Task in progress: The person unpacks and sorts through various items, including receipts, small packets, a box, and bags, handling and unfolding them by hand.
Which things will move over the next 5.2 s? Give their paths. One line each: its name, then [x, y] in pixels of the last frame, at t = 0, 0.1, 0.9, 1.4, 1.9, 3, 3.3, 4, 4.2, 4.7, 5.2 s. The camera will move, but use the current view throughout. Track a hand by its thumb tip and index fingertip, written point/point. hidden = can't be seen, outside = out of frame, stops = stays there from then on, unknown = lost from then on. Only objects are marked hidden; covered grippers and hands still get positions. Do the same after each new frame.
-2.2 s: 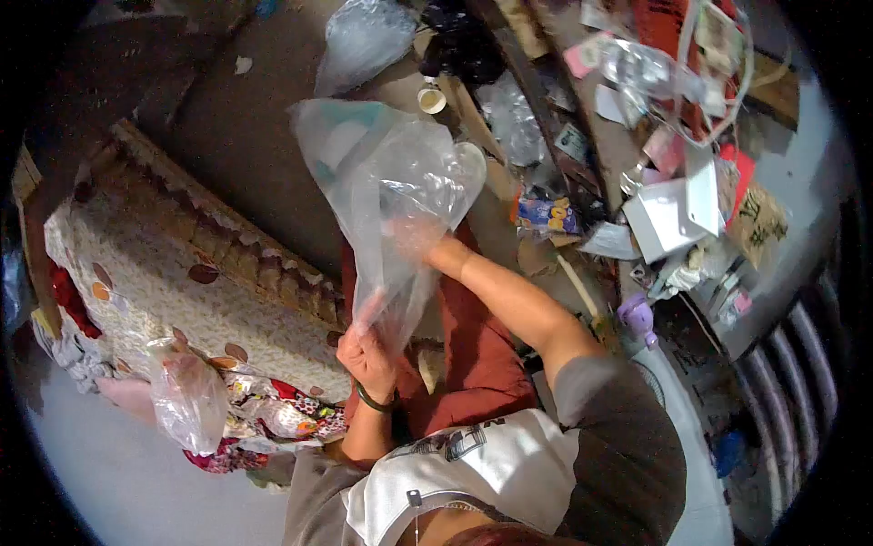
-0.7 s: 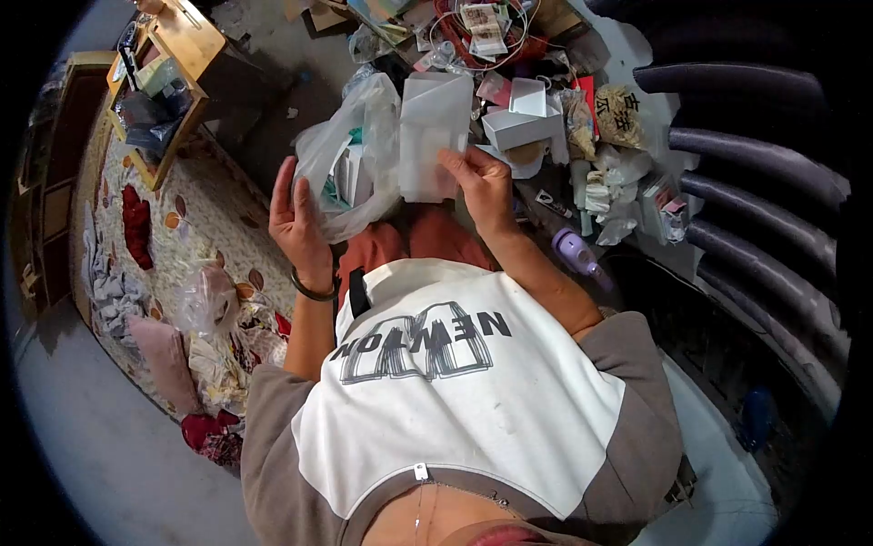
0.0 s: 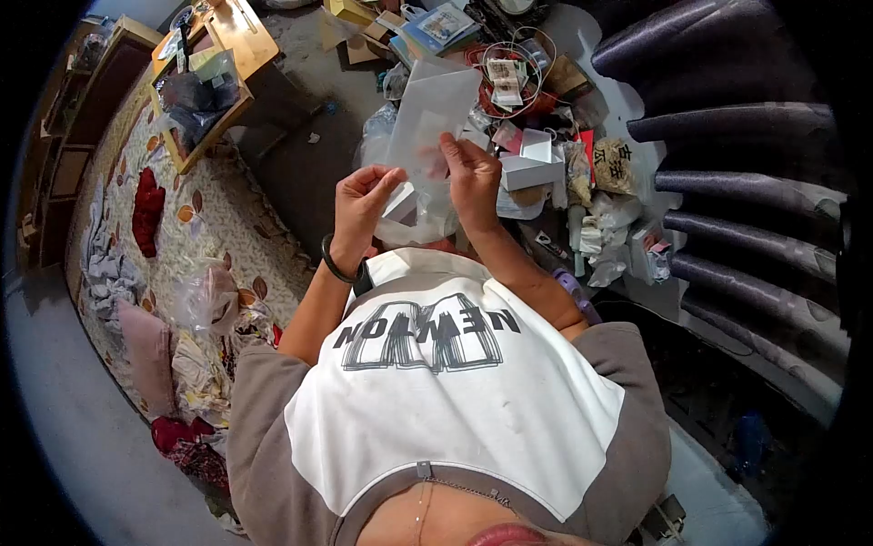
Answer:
large translucent plastic bag: [420, 216] [422, 220] [421, 232] [425, 234] [431, 239] [435, 229] [438, 229] [443, 221] [440, 220] [429, 208] [432, 208]
frosted plastic sleeve: [432, 120] [435, 121] [472, 156] [474, 161] [476, 166] [483, 169] [490, 163] [491, 154] [492, 157] [481, 145] [485, 144]
left hand: [400, 172]/[404, 180] [403, 176]/[408, 183] [423, 191]/[424, 196] [418, 192]/[419, 194] [428, 196]/[428, 202] [428, 185]/[435, 193] [422, 182]/[433, 194] [431, 177]/[434, 183] [423, 164]/[429, 168] stops
right hand: [443, 140]/[431, 148] [453, 137]/[437, 147] [513, 132]/[500, 129] [536, 141]/[530, 135] [535, 147]/[534, 143] [548, 161]/[542, 154] [555, 160]/[551, 155] [559, 161]/[555, 162] [559, 159]/[557, 160] [537, 162]/[538, 168] [550, 156]/[549, 165]

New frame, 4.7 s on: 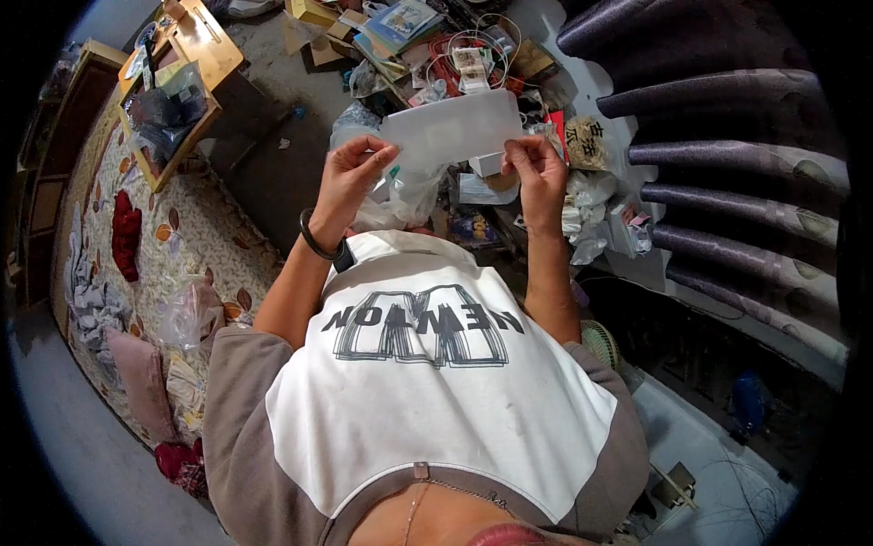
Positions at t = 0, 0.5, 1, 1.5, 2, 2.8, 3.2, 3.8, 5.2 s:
frosted plastic sleeve: [452, 131] [455, 130] [460, 138] [457, 137] [457, 136] [457, 134] [455, 135] [454, 152] [462, 156]
left hand: [393, 149]/[395, 155] [396, 149]/[394, 160] [396, 148]/[394, 158] [390, 142]/[401, 148] [398, 154]/[404, 161] [407, 158]/[416, 160] [405, 156]/[414, 156] [409, 163]/[415, 165] [401, 159]/[408, 167]
right hand: [510, 143]/[510, 149] [522, 136]/[522, 145] [525, 137]/[529, 154] [515, 149]/[527, 161] [509, 154]/[524, 162] [501, 150]/[518, 129] [505, 147]/[513, 130] [507, 151]/[510, 145] [511, 149]/[513, 153]

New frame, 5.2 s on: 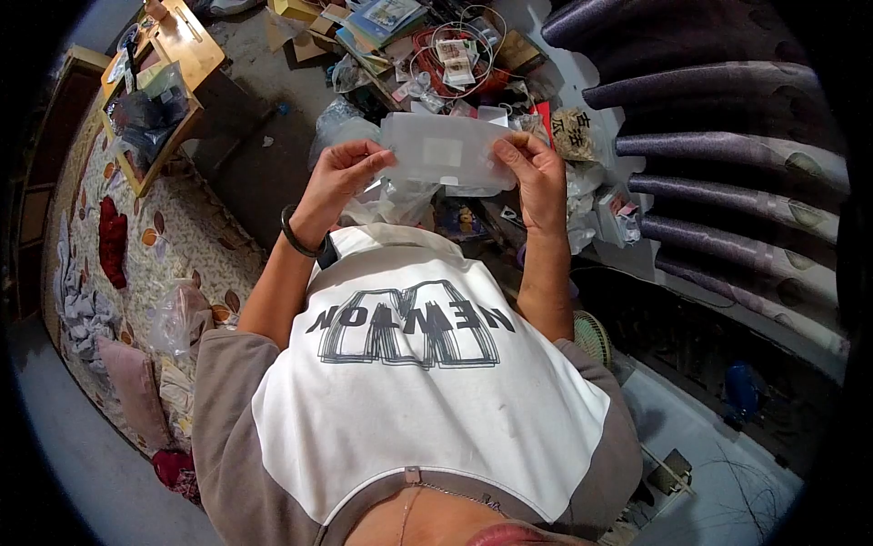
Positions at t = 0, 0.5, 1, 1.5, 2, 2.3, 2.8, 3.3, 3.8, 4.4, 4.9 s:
large translucent plastic bag: [393, 202] [392, 196] [405, 166] [413, 161] [407, 165] [399, 163] [394, 159] [376, 173] [378, 161] [396, 175] [402, 171]
frosted plastic sleeve: [447, 150] [454, 147] [413, 185] [376, 192] hidden hidden hidden hidden hidden hidden hidden
white cardboard box with insert: hidden hidden [492, 139] [492, 139] [487, 139] [488, 133] [436, 204] [444, 214] [430, 203] hidden hidden
left hand: [385, 155]/[391, 162] [381, 150]/[387, 154] [376, 151]/[382, 140] [385, 158]/[378, 145] [358, 168]/[363, 169] [348, 171]/[353, 170] [366, 168]/[369, 165] [325, 169]/[329, 164] [363, 194]/[366, 191] [325, 175]/[330, 170] [340, 180]/[342, 174]
right hand: [498, 142]/[500, 145] [503, 142]/[505, 151] [443, 174]/[452, 178] [400, 163]/[399, 157] [493, 128]/[527, 147] [507, 124]/[514, 135] [434, 176]/[424, 187] [440, 182]/[430, 190] [435, 172]/[418, 184] [428, 178]/[438, 166] [487, 174]/[502, 153]

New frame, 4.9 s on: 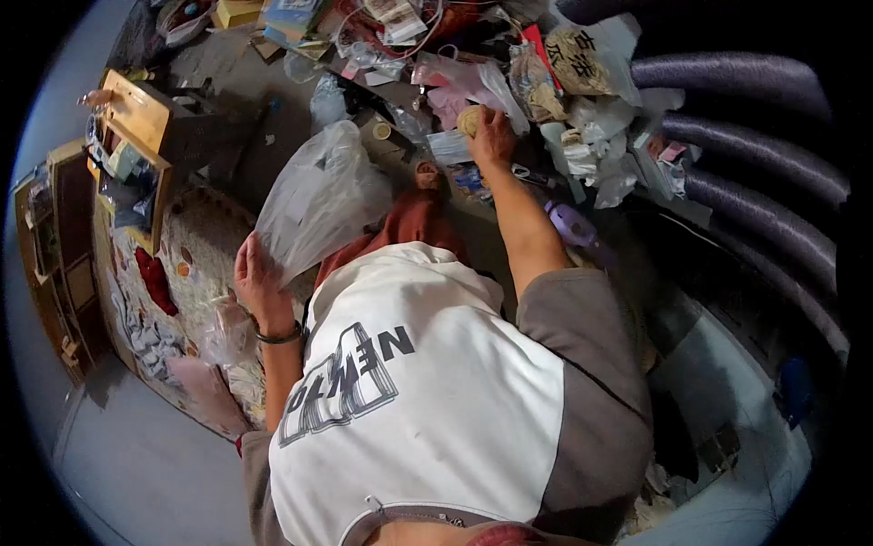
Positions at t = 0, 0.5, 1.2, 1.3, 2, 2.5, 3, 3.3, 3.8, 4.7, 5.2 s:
large translucent plastic bag: [322, 199] [344, 187] [355, 185] [352, 185] [373, 174] [352, 191] [340, 188] [334, 185] [344, 183] [352, 159] [321, 198]
tan ball of twine: [473, 121] [534, 149] [528, 160] stops
small tan scrap: [546, 102] [546, 102] [545, 103] [545, 102] [312, 210] [322, 187] [334, 162] [329, 159] [342, 154] hidden hidden
long white wrapper: [502, 96] [502, 96] [502, 96] [502, 96] [502, 96] [498, 90] [482, 64] [528, 82] [514, 113] stops
lilac printed receipt: [457, 76] [457, 76] [457, 76] [457, 76] [457, 76] [464, 80] [491, 71] [550, 83] [561, 112] [298, 184] [296, 181]
left hand: [252, 244]/[256, 234] [254, 232]/[260, 223] [264, 231]/[269, 219] [262, 233]/[267, 221] [282, 237]/[287, 226] [269, 237]/[276, 226] [261, 246]/[264, 236] [257, 239]/[259, 229] [259, 234]/[263, 223] [299, 231]/[310, 224] [267, 235]/[286, 240]
right hand: [473, 136]/[485, 106] [529, 159]/[555, 138] [551, 122]/[558, 119] [554, 119]/[560, 118] [332, 214]/[329, 212] [482, 118]/[494, 98] [508, 85]/[512, 86] [531, 100]/[534, 102] [567, 119]/[577, 130] [331, 208]/[314, 199] [298, 244]/[296, 236]

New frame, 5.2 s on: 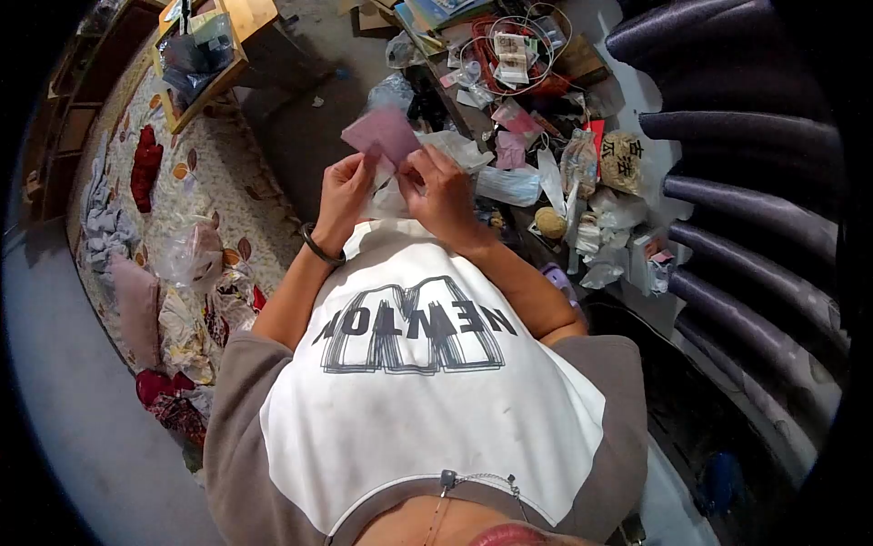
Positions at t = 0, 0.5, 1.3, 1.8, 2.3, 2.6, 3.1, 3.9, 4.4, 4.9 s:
large translucent plastic bag: [443, 153] [333, 147] [332, 128] [344, 151] [316, 147] [321, 133] [372, 163] [321, 122] [325, 122] [332, 127]
lilac printed receipt: [383, 136] [381, 118] [406, 128] [430, 120] [449, 127] [458, 133] [452, 165] [440, 145] [444, 156] [448, 158]
left hand: [375, 154]/[385, 169] [365, 148]/[377, 158] [360, 142]/[369, 152] [372, 147]/[379, 140] [349, 139]/[365, 145] [350, 136]/[367, 140] [361, 131]/[371, 107] [355, 131]/[366, 139] [359, 137]/[374, 145] [365, 144]/[380, 152]
right hand: [403, 177]/[410, 168] [372, 168]/[378, 147] [427, 130]/[424, 129] [432, 125]/[439, 125] [527, 131]/[532, 121] [535, 149]/[541, 140] [439, 99]/[434, 85] [497, 139]/[492, 132] [505, 160]/[501, 150] [512, 162]/[508, 149]

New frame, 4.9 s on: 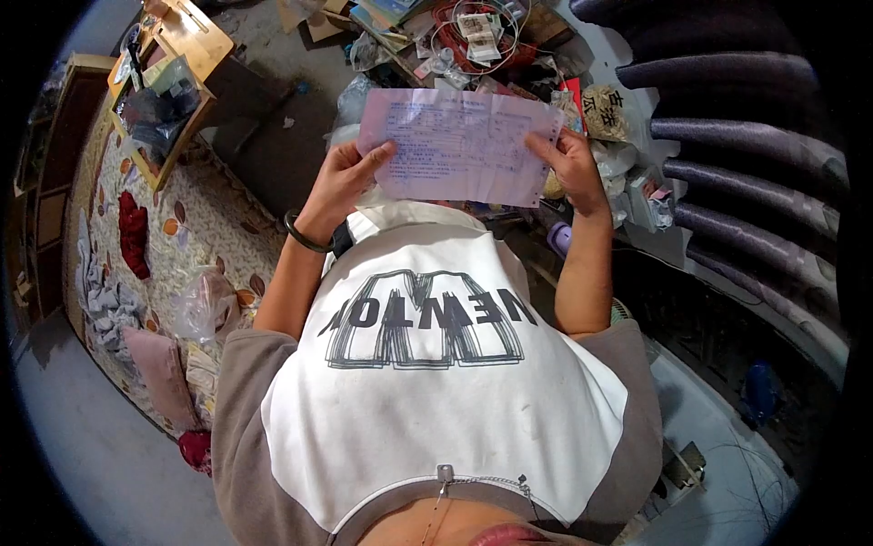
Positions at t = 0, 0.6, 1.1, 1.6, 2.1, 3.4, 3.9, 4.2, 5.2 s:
large translucent plastic bag: [346, 139] [438, 132] [440, 148] [429, 141] [420, 139] [384, 195] [401, 184] [412, 190] [412, 206]
lilac printed receipt: [457, 146] [415, 165] [498, 133] [493, 126] [532, 121] [465, 143] [512, 182] [516, 184] [517, 192]
pink printed receipt: hidden [500, 123] [500, 123] [495, 117] [515, 109] [409, 156] [433, 144] [439, 144] [444, 164]
left hand: [386, 150]/[400, 154] [403, 160]/[405, 175] [379, 145]/[383, 139] [356, 151]/[359, 144] [351, 144]/[356, 136] [373, 151]/[381, 152] [382, 153]/[388, 169] [384, 157]/[390, 171] [384, 166]/[397, 171]
right hand: [529, 139]/[520, 128] [403, 169]/[402, 137] [489, 133]/[497, 128] [487, 126]/[500, 119] [525, 112]/[525, 121] [438, 158]/[431, 146] [485, 161]/[478, 163] [494, 155]/[486, 158] [498, 151]/[489, 155]

